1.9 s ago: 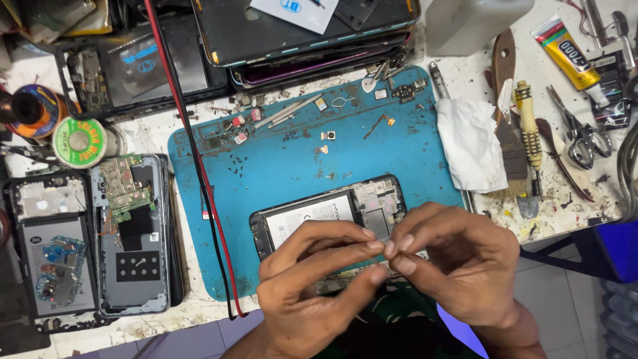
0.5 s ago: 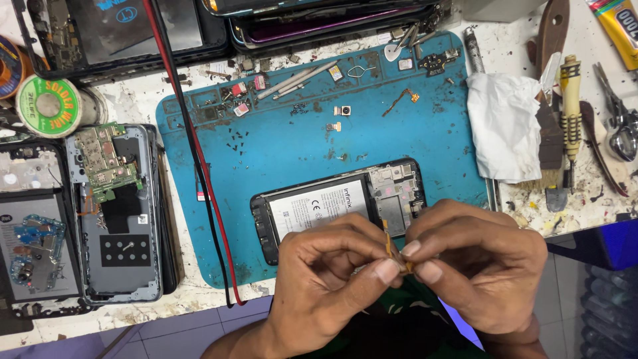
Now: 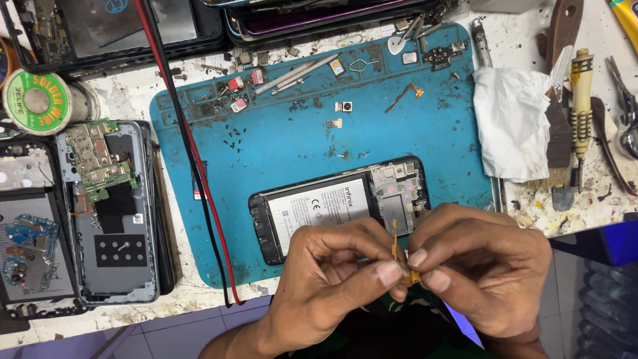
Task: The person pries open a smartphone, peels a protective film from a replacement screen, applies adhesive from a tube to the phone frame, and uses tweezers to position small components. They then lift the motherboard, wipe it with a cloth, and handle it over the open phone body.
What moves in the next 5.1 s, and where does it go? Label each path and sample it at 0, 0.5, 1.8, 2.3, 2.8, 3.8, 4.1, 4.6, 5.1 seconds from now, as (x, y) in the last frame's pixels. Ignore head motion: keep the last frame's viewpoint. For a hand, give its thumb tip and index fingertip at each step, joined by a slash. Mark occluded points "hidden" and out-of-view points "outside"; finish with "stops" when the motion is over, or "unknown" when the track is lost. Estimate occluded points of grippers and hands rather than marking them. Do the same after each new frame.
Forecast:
orange flex cable: (401, 259) (422, 272) (424, 310) (426, 307) (428, 309) (427, 300) (433, 272) (344, 224) (337, 224)
left hand: (389, 270)/(394, 276) (411, 288)/(407, 276) (423, 329)/(408, 298) (432, 326)/(409, 294) (427, 314)/(410, 299) (398, 298)/(399, 296) (354, 274)/(367, 274) (311, 240)/(323, 221) (308, 238)/(306, 229)
right hand: (426, 269)/(425, 260) (437, 270)/(445, 232) (442, 295)/(475, 282) (440, 309)/(506, 298) (431, 308)/(482, 290) (442, 311)/(460, 293) (452, 282)/(467, 274) outside outside

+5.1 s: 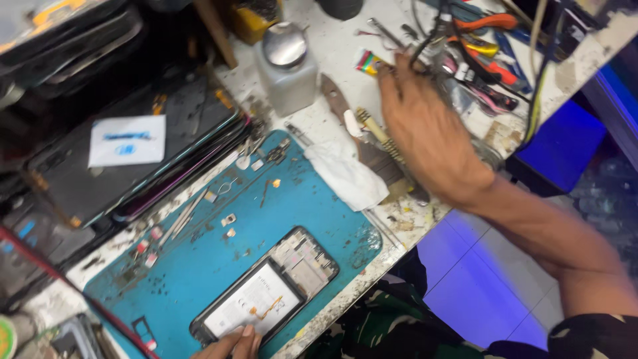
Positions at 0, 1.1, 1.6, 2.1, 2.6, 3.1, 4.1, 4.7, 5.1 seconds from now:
yellow T-7000 glue tube: (375, 66) (398, 298) (387, 348) (409, 318) (375, 272) (365, 276) (365, 274) stops
white glue cap with pin: hidden (251, 333) outside (243, 343) (240, 327) (245, 315) stops
left hand: (260, 330)/(251, 325) (277, 334)/(259, 327) outside/(277, 345) outside (277, 327)/(262, 338) (284, 326)/(268, 326) (286, 330)/(265, 324) stops
right hand: (407, 109)/(390, 67) (324, 330)/(308, 302) outside/(292, 341) (332, 316)/(309, 331) (287, 270)/(293, 253) (267, 265)/(272, 249) (264, 261)/(271, 247) (259, 263)/(267, 247) (257, 264)/(265, 248)

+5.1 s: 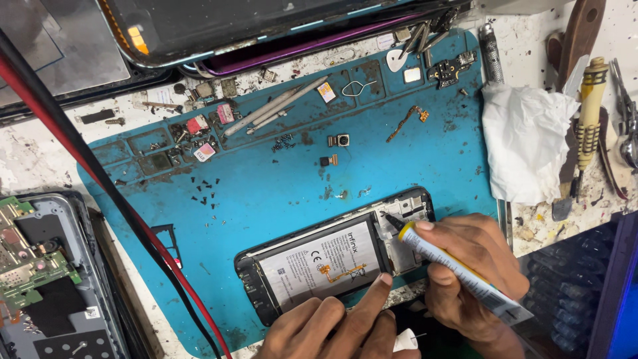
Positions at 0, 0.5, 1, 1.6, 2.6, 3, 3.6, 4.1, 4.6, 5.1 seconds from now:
yellow T-7000 glue tube: (462, 271) (470, 272) outside outside outside outside outside outside outside outside
white glue cap with pin: (406, 341) (406, 342) outside outside outside outside outside outside outside (631, 355)
left hand: (414, 345)/(374, 312) (412, 343)/(380, 309) outside outside outside outside outside outside outside outside
right hand: (430, 256)/(427, 226) (445, 259)/(443, 227) outside outside/(526, 289) outside/(501, 295) outside/(500, 301) outside/(499, 300) outside/(540, 330) outside outside

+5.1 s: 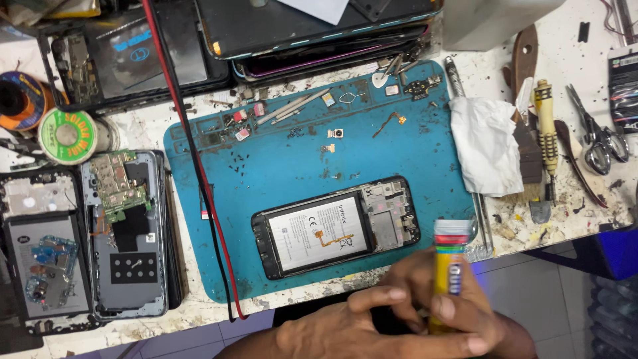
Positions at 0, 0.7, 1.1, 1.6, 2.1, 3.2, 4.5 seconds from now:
orange flex cable: (333, 240) (334, 239) (345, 241) (369, 254) (377, 283) (365, 272) hidden
yellow T-7000 glue tube: (450, 274) (574, 131) (581, 100) stops
white glue cap with pin: (503, 254) (590, 187) (599, 152) stops
metal tweezers: (481, 217) (481, 217) (481, 217) (481, 217) (481, 217) (481, 217) (493, 210)
left hand: outside/(455, 352) (317, 261)/(320, 243) (335, 254)/(325, 244) (374, 277)/(372, 262) (375, 305)/(366, 266) (362, 281)/(358, 270) (330, 241)/(336, 223)
right hand: (452, 309)/(449, 314) (558, 161)/(583, 156) (506, 222)/(527, 208) (394, 267)/(406, 237) (388, 298)/(394, 259) (385, 277)/(395, 240) (498, 216)/(518, 198)

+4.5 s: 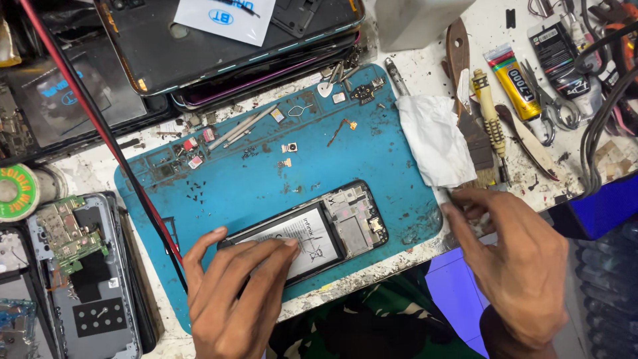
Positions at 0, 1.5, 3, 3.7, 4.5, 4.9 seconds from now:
metal tweezers: (446, 203) (429, 241) (392, 241) stops
left hand: (287, 262)/(287, 244) (297, 201)/(298, 177) (290, 199)/(290, 172) (289, 202)/(290, 171) stops
right hand: (446, 210)/(461, 192) (388, 223)/(401, 203) (355, 212)/(363, 202) stops

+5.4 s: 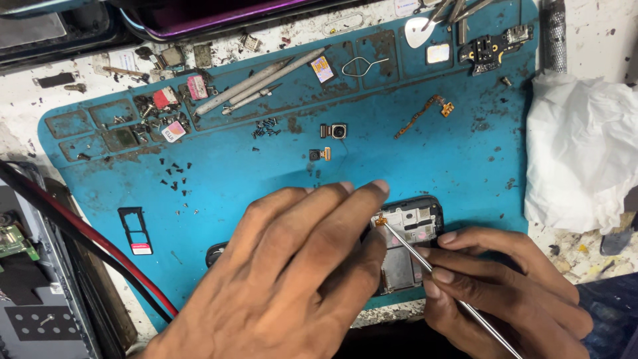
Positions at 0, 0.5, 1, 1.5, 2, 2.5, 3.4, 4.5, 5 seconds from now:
metal tweezers: (455, 293) (458, 295) (462, 296) (458, 293) (454, 291) (454, 297) (536, 305) outside hidden
left hand: (359, 278)/(367, 237) (365, 275)/(370, 233) (380, 283)/(374, 237) (379, 267)/(374, 245) (358, 252)/(359, 214) (349, 269)/(357, 220) (384, 283)/(393, 255) (333, 346)/outside outside
right hand: (422, 270)/(445, 262) (425, 268)/(449, 262) (428, 269)/(452, 263) (426, 268)/(448, 260) (423, 272)/(443, 259) (421, 271)/(441, 262) (523, 299)/(521, 280) outside (546, 324)/(532, 311)

